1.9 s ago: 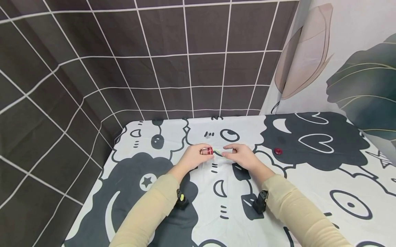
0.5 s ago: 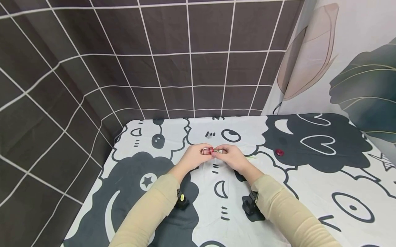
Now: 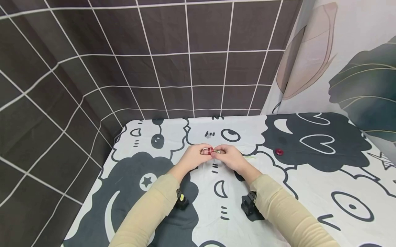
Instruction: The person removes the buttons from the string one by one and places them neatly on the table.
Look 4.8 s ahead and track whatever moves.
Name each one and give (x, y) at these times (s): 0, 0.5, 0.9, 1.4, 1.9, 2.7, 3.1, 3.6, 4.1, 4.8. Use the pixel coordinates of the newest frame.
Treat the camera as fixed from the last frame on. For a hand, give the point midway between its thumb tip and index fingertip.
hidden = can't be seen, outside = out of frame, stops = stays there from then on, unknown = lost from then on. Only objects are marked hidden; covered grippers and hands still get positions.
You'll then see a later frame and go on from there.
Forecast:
red button: (212, 150) (212, 150) (212, 150) (216, 149) (220, 148) (230, 146) (233, 146) (238, 145) (242, 145) (247, 144)
right hand: (214, 153) (214, 153) (214, 153) (218, 152) (223, 151) (232, 149) (235, 149) (240, 149) (245, 148) (249, 147)

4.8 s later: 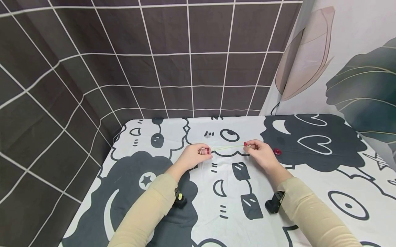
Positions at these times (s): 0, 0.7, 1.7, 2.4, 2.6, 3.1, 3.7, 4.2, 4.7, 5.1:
red button: (246, 144) (253, 143) (272, 143) (282, 144) (286, 145) (289, 147) (289, 151) stops
right hand: (248, 147) (255, 146) (275, 146) (286, 146) (289, 146) (294, 150) (293, 154) stops

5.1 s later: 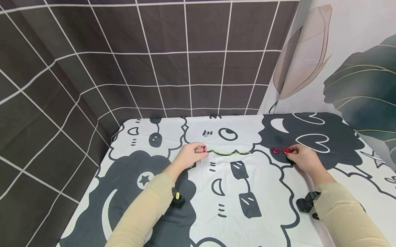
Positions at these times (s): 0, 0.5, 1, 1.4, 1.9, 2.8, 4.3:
right hand: (292, 153) (291, 149) (277, 145) (267, 145) (254, 146) (234, 149) (213, 150)

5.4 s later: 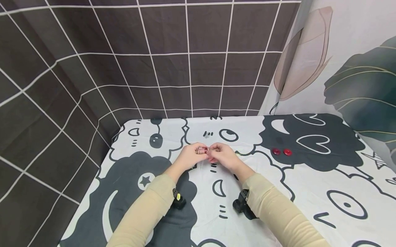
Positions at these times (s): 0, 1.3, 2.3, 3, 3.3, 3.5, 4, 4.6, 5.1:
pink button: (209, 151) (222, 149) (237, 148) (243, 148) (247, 148) (249, 147) (254, 147) (262, 147) (268, 147)
right hand: (210, 152) (226, 150) (240, 148) (247, 148) (250, 148) (252, 147) (257, 147) (266, 147) (272, 147)

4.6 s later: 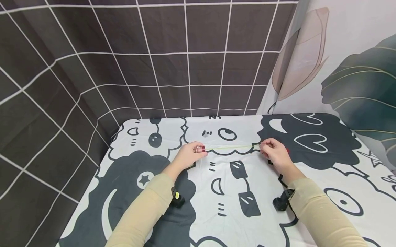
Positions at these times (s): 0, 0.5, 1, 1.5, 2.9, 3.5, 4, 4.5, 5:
pink button: (260, 146) (266, 146) (272, 146) (278, 146) (295, 148) (295, 152) stops
right hand: (264, 146) (270, 146) (277, 145) (284, 144) (299, 149) (300, 153) (299, 153) (291, 144) (263, 143)

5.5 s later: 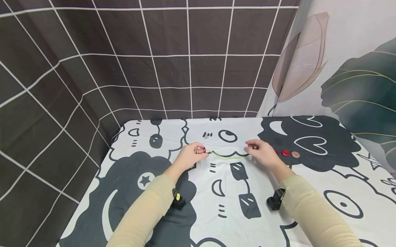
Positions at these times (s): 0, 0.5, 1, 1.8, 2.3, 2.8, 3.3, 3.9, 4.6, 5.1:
dark red button: hidden hidden hidden (205, 150) (205, 151) (207, 154) (211, 153) (217, 152) (227, 151) (234, 150)
right hand: (249, 146) (233, 145) (224, 147) (211, 151) (207, 152) (209, 155) (213, 154) (219, 153) (228, 150) (236, 150)

